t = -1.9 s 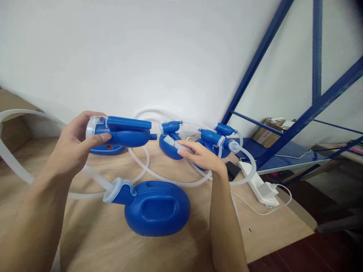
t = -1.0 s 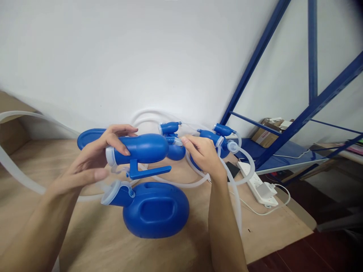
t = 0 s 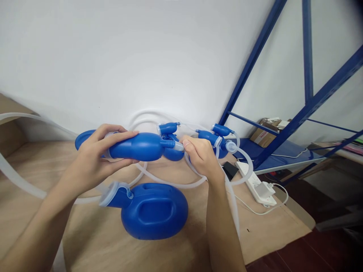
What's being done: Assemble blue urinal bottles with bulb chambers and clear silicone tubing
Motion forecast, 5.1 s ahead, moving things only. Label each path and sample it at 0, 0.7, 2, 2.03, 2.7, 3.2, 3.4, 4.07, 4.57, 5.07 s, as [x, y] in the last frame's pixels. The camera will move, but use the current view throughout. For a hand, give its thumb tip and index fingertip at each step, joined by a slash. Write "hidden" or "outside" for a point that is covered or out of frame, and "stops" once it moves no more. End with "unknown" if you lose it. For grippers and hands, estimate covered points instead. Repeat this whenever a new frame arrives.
blue bulb chamber with clear cap: [138, 147] [140, 157] [137, 155] [136, 154] [128, 154] [142, 167] [140, 165] [128, 154] [130, 155] [150, 170]
clear silicone tube: [12, 174] [13, 176] outside outside outside outside outside outside outside outside
left hand: [137, 157]/[139, 133] [134, 149]/[130, 127] [140, 153]/[128, 144] [137, 153]/[126, 143] [129, 151]/[119, 142] [134, 157]/[131, 156] [134, 157]/[129, 155] [127, 149]/[117, 143] [130, 150]/[119, 141] [154, 187]/[147, 178]
right hand: [184, 139]/[184, 152] [180, 136]/[173, 146] [178, 138]/[169, 129] [177, 139]/[168, 130] [171, 146]/[171, 159] [186, 147]/[187, 168] [184, 142]/[185, 164] [173, 161]/[172, 147] [179, 157]/[173, 149] [185, 133]/[172, 139]

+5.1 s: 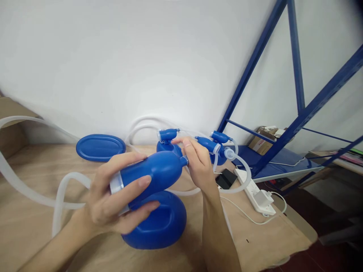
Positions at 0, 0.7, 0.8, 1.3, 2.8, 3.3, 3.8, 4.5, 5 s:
blue bulb chamber with clear cap: [150, 175] [141, 181] [144, 170] [114, 154] hidden hidden [129, 154] stops
clear silicone tube: [12, 178] [0, 176] outside [2, 182] outside outside outside outside outside
left hand: [154, 192]/[148, 183] [141, 178]/[131, 165] [140, 175]/[131, 158] [115, 156]/[95, 135] unknown
right hand: [184, 140]/[172, 145] [187, 152]/[171, 141] [185, 145]/[174, 131] [184, 154]/[184, 148] [177, 172]/[169, 150] [177, 160]/[169, 140] [176, 151]/[165, 140] [174, 154]/[167, 139] [174, 150]/[168, 138]

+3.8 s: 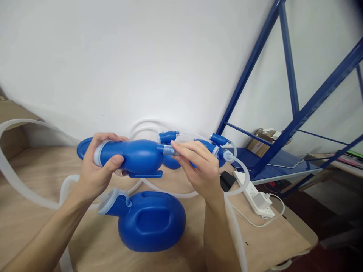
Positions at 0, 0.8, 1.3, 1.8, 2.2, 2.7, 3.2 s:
blue bulb chamber with clear cap: [130, 156] [131, 156] [132, 156] [134, 156] [132, 158] [125, 163] [109, 150]
clear silicone tube: [12, 178] [15, 179] [9, 176] [10, 176] [8, 175] [8, 175] outside
right hand: [176, 154]/[165, 143] [174, 156]/[167, 142] [173, 153]/[168, 141] [168, 154]/[166, 143] [165, 159]/[165, 142] [169, 167]/[163, 155] [148, 162]/[151, 152]

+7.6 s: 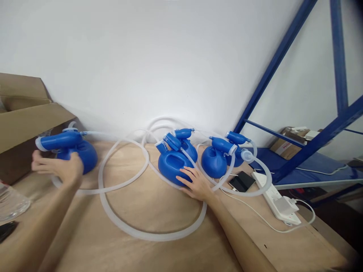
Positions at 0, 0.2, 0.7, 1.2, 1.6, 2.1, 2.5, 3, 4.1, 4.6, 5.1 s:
blue urinal bottle: [175, 166] [175, 169] [175, 167] [175, 170] [175, 171] [176, 171] [177, 171] [177, 174] [178, 179] [179, 184] [179, 184]
blue bulb chamber: [173, 141] [173, 141] [173, 141] [173, 141] [173, 141] [173, 141] [173, 141] [173, 141] [173, 141] [187, 129] [180, 157]
clear silicone tube: [153, 237] [153, 237] [153, 237] [153, 240] [154, 240] [159, 238] [160, 239] [165, 242] [165, 242] [172, 242] [167, 242]
thin white ring: hidden hidden hidden hidden hidden hidden hidden hidden [135, 182] [135, 193] [135, 193]
translucent cap with strap: hidden hidden hidden hidden hidden hidden hidden hidden hidden [167, 123] [163, 157]
left hand: [82, 150]/[45, 143] [126, 150]/[122, 143] [164, 149]/[165, 151] [163, 148]/[161, 141] [157, 148]/[154, 151] [156, 144]/[152, 150] [158, 150]/[155, 152] [145, 142]/[143, 140] [140, 185]/[129, 189] [169, 154]/[162, 144] [177, 157]/[168, 147]
right hand: [181, 187]/[175, 178] [184, 167]/[180, 160] [175, 149]/[174, 150] [175, 152]/[173, 155] [175, 153]/[173, 156] [175, 154]/[174, 159] [175, 154]/[173, 159] [175, 156]/[174, 162] [179, 157]/[177, 157] [213, 138]/[211, 133] [181, 178]/[181, 142]

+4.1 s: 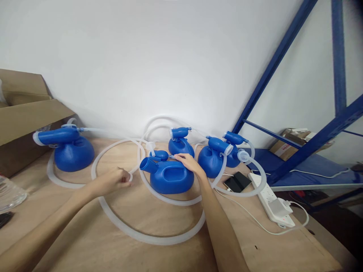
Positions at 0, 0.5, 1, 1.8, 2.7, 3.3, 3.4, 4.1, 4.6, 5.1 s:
blue urinal bottle: [171, 177] [163, 179] stops
blue bulb chamber: [160, 155] [176, 126] [168, 153] [165, 159] [164, 164] [163, 166] [162, 165] [167, 157] [174, 151] [176, 150]
clear silicone tube: [153, 240] [152, 235] [151, 235] [157, 264] [122, 258] [120, 257] [119, 256] [115, 254] stops
thin white ring: [128, 178] [122, 186] stops
translucent cap with strap: hidden [161, 120] [154, 153] [150, 157] [149, 166] [147, 167] [147, 167] [143, 159] [148, 172] [155, 187]
thick white ring: hidden hidden hidden hidden hidden hidden hidden [155, 155] [163, 147] [166, 146]
left hand: [134, 182]/[124, 185] [160, 151]/[155, 141] [167, 154]/[160, 144] [152, 145]/[154, 148] [151, 147]/[144, 156] [156, 146]/[147, 159] [155, 147]/[147, 158] [143, 142]/[144, 152] [161, 176]/[166, 165] [172, 173]/[165, 175]
right hand: [175, 155]/[173, 155] [206, 136]/[205, 131] [171, 174]/[173, 139] [153, 168]/[164, 148] [151, 174]/[160, 157] [150, 176]/[159, 160] [149, 175]/[159, 160] [156, 163]/[165, 152] [165, 155]/[173, 144] [167, 157]/[175, 142]

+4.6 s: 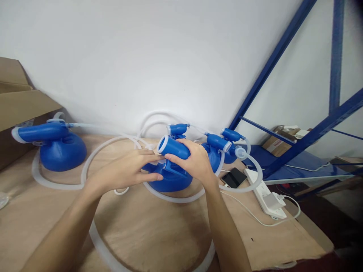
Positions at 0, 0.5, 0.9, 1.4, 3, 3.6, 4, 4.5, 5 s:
blue bulb chamber: [176, 149] [178, 148] [181, 148] [180, 150] [178, 153] [177, 156] [178, 160] [174, 159] [165, 148]
clear silicone tube: [116, 264] [117, 265] [119, 265] [119, 268] outside outside [154, 265] [153, 269] outside
translucent cap with strap: [148, 172] [156, 188] [156, 180] [152, 187] [136, 204] stops
thick white ring: [163, 144] [166, 144] [168, 143] [167, 146] [164, 150] [161, 156] [146, 165] [108, 203] [108, 203]
left hand: [162, 176]/[166, 163] [173, 172]/[166, 174] [175, 170]/[168, 165] [175, 177]/[167, 168] [145, 169]/[142, 166] [164, 164]/[159, 164] [150, 177]/[142, 176] [159, 163]/[156, 157] [159, 146]/[148, 136]
right hand: [165, 153]/[173, 141] [167, 155]/[175, 139] [169, 155]/[177, 139] [169, 158]/[175, 140] [168, 162]/[173, 142] [165, 167]/[170, 145] [170, 172]/[170, 150] [164, 171]/[167, 148] [169, 164]/[179, 127]

